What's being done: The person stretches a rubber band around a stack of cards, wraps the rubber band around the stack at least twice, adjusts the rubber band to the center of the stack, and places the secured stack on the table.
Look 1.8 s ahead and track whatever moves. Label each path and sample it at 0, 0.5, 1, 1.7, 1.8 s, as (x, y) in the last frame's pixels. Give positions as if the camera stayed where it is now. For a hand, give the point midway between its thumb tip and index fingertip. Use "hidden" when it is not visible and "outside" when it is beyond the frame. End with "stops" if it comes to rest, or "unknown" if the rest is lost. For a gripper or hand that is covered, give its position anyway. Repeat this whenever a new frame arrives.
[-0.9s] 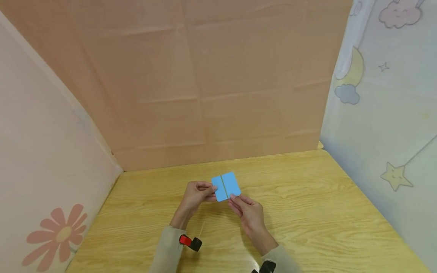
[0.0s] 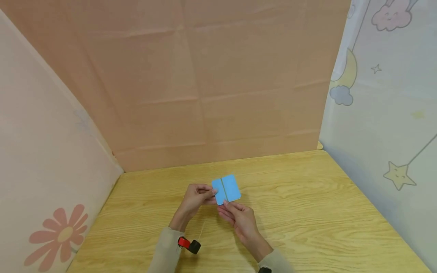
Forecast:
blue card stack with rubber band: (226, 190) (224, 189) (223, 192) (226, 198) (225, 198)
right hand: (225, 205) (232, 203) (237, 198) stops

